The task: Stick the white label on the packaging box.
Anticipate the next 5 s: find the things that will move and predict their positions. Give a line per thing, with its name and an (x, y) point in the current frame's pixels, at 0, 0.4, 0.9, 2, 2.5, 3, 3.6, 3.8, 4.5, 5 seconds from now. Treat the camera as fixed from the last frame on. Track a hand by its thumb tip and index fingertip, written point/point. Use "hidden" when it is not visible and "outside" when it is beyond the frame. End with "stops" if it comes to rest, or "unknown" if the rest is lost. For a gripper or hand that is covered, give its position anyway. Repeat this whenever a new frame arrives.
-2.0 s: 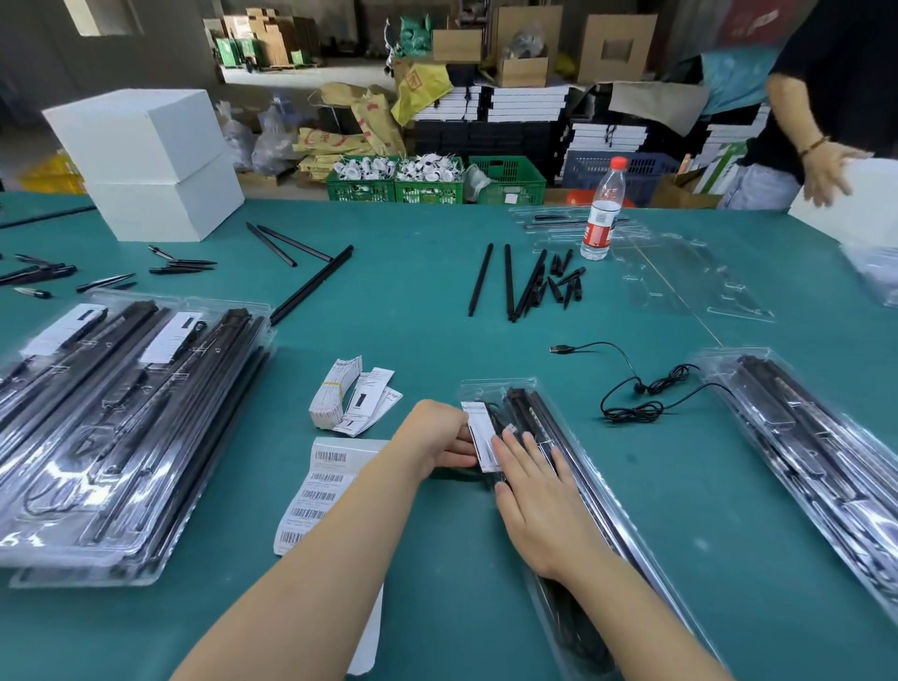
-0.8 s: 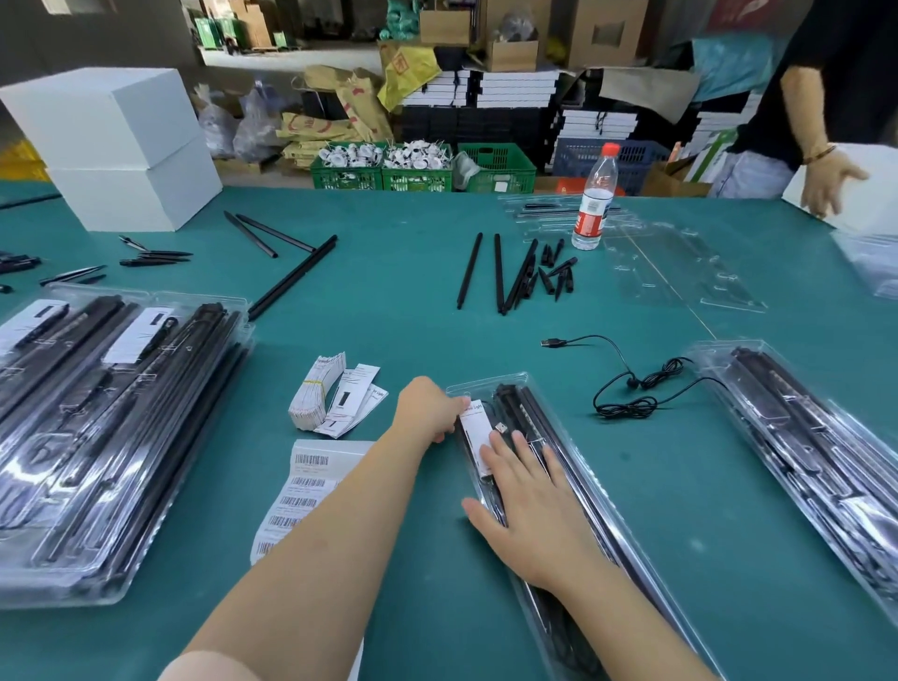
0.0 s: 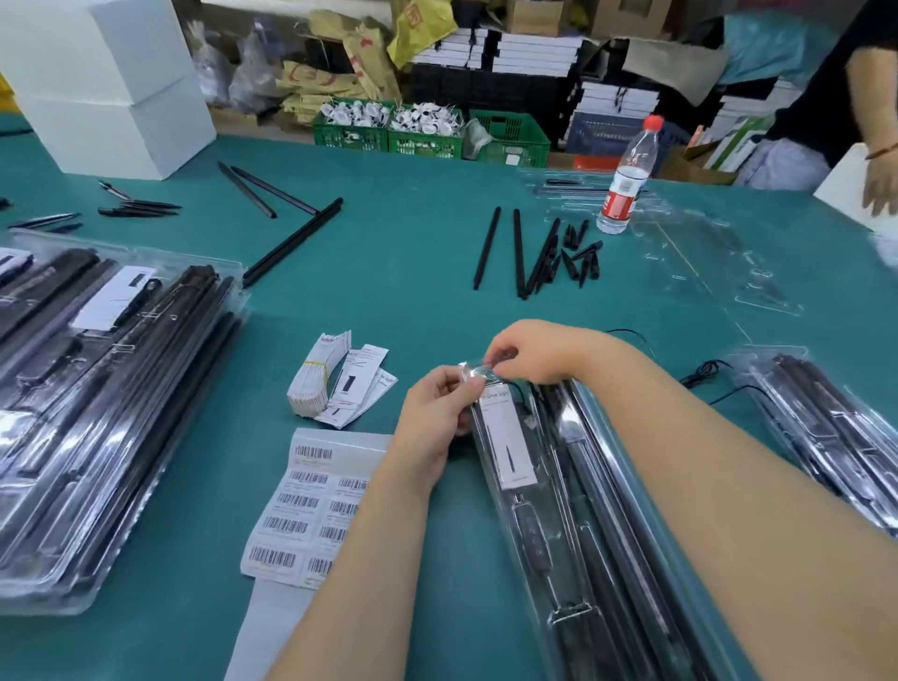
clear plastic blister pack of black rods: (578, 513) (581, 503) (576, 512) (562, 503) (553, 498) (552, 499) (551, 511) (554, 508) (564, 517) (561, 516)
left hand: (482, 382)/(478, 387) (496, 378)/(488, 386) (492, 385)/(482, 390) (470, 360)/(474, 379) (465, 364)/(471, 352) (465, 367)/(469, 349) (470, 389)/(484, 366) (471, 383)/(484, 364) (474, 390)/(502, 386) (484, 401)/(492, 397)
right hand: (492, 369)/(485, 368) (495, 371)/(498, 371) (503, 379)/(489, 375) (478, 357)/(467, 360) (491, 348)/(481, 348) (494, 350)/(489, 354) (502, 360)/(494, 366) (500, 357)/(495, 365) (499, 358)/(490, 363) (497, 355)/(483, 361)

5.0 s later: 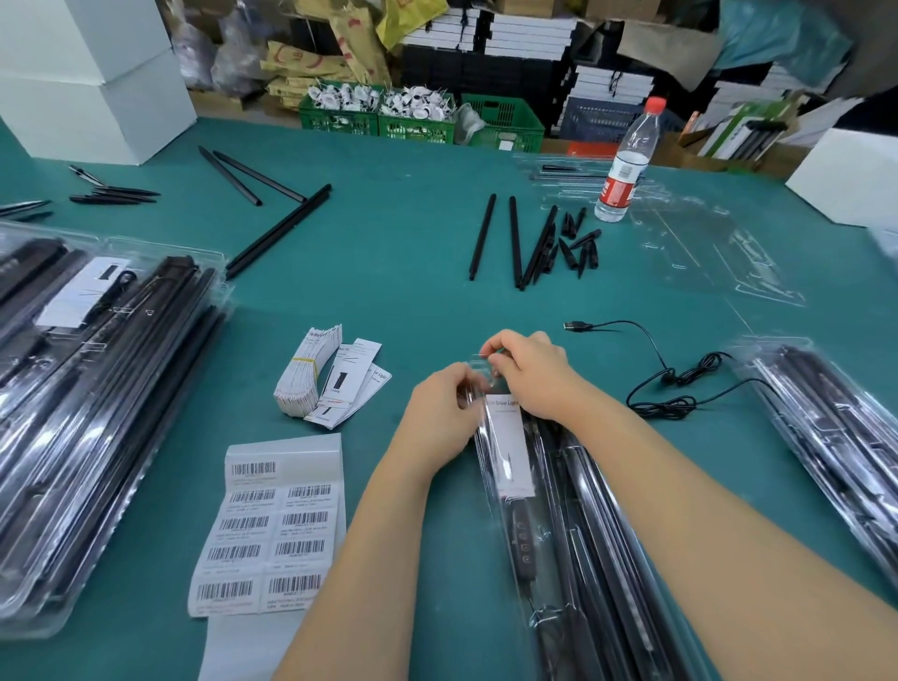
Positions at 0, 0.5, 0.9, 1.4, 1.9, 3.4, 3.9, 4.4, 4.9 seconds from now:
clear plastic blister pack of black rods: (564, 517) (566, 504) (552, 498) (552, 507) (550, 510) (537, 485) (537, 482) stops
left hand: (482, 398)/(491, 394) (460, 362)/(479, 358) (455, 340)/(465, 351) (472, 361)/(466, 387) (469, 370)/(462, 394) (493, 414)/(475, 441) (522, 445)/(505, 457) (519, 457)/(509, 452) (517, 449)/(509, 447)
right hand: (496, 350)/(481, 356) (484, 332)/(467, 341) (479, 330)/(468, 339) (476, 362)/(469, 362) (476, 372)/(465, 372) (527, 423)/(528, 384) (551, 418)/(546, 397) (571, 414)/(571, 392) (549, 435)/(561, 406)

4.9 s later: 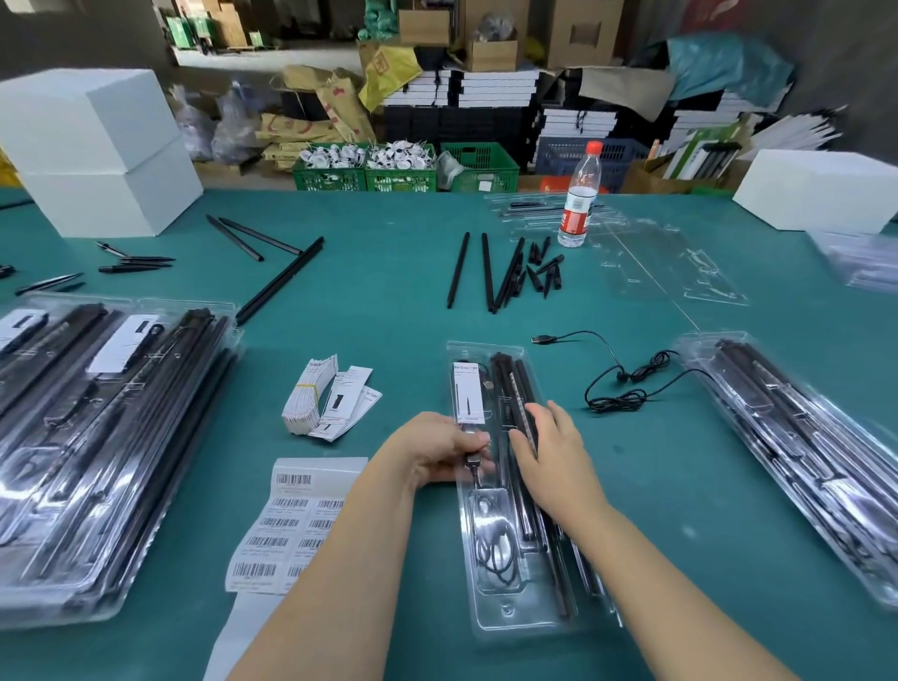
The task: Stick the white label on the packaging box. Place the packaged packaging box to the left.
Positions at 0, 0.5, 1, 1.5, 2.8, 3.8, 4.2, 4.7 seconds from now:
clear plastic blister pack of black rods: (514, 468) (496, 434) (492, 461) stops
white sheet of barcode labels: (279, 573) (279, 573) (279, 573) (279, 573) (317, 544) (328, 528) (330, 527) (333, 519)
small white barcode label: (293, 480) (293, 480) (293, 480) (293, 480) (293, 480) (369, 415) (375, 417) (392, 415)
left hand: (489, 444)/(484, 444) (459, 348)/(484, 374) (459, 394)/(470, 406) (398, 343)/(423, 343) (334, 421)/(339, 427) (351, 410)/(359, 426) (352, 421)/(368, 422) (363, 439)/(367, 447)
right hand: (516, 430)/(527, 406) (489, 360)/(462, 378) (521, 433)/(529, 408) (370, 553)/(353, 524) (347, 425)/(352, 377) (361, 423)/(365, 413) (373, 414)/(377, 418) (390, 410)/(392, 413)

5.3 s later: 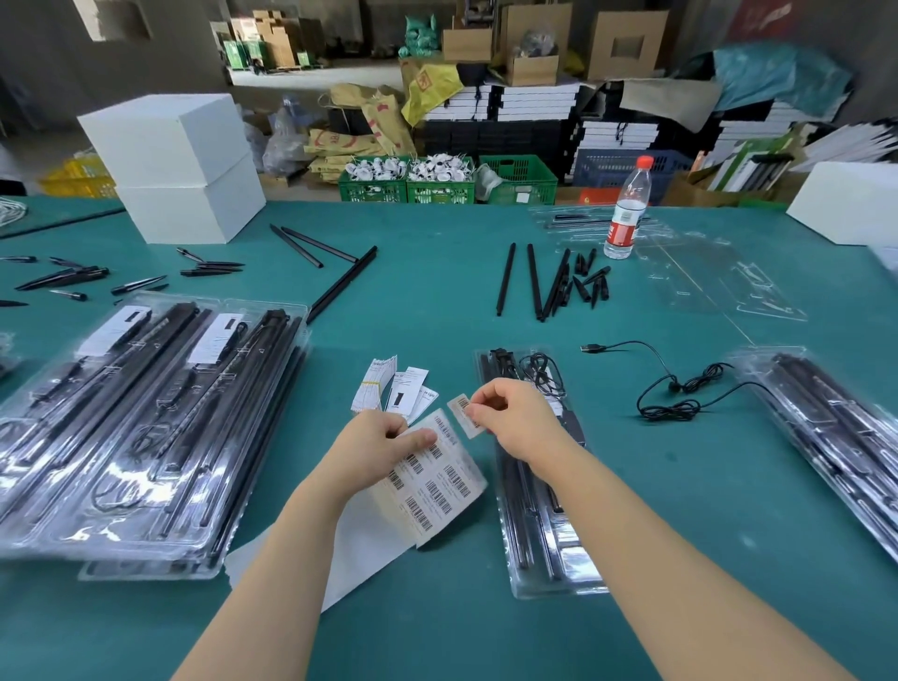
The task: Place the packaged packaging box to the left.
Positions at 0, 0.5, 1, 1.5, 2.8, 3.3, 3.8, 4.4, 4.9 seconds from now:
white sheet of barcode labels: (393, 506) (389, 509) (369, 514) stops
small white barcode label: (466, 416) (487, 418) (522, 407) (557, 421) (623, 513) (613, 513) (606, 518) (603, 524) (597, 512)
left hand: (436, 434)/(389, 455) (445, 410)/(435, 381) (494, 404)/(499, 406) (541, 430)/(541, 437) (607, 497)/(593, 496) (601, 498)/(584, 497) (603, 505)/(590, 492) (615, 495)/(575, 464) (617, 535)/(574, 460)
right hand: (468, 405)/(469, 406) (493, 418)/(487, 409) (522, 407)/(530, 392) (551, 421)/(550, 423) (600, 550)/(603, 468) (608, 534)/(603, 471) (612, 526)/(601, 473) (622, 525)/(599, 474) (628, 524)/(598, 475)

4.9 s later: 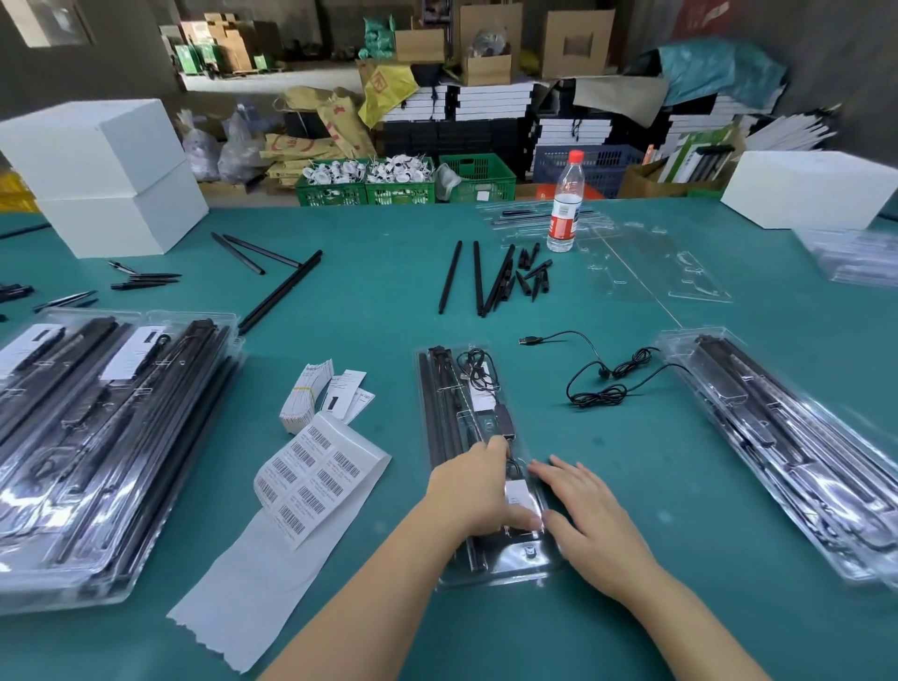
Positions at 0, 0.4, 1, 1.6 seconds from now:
clear plastic blister pack of black rods: (478, 451) (478, 451) (482, 439) (350, 317)
left hand: (541, 521)/(504, 451) (508, 454)/(507, 449) (459, 405)/(438, 393) (335, 368)/(366, 316)
right hand: (550, 509)/(525, 464) (551, 510)/(517, 464) (538, 502)/(522, 463) (530, 509)/(533, 458)

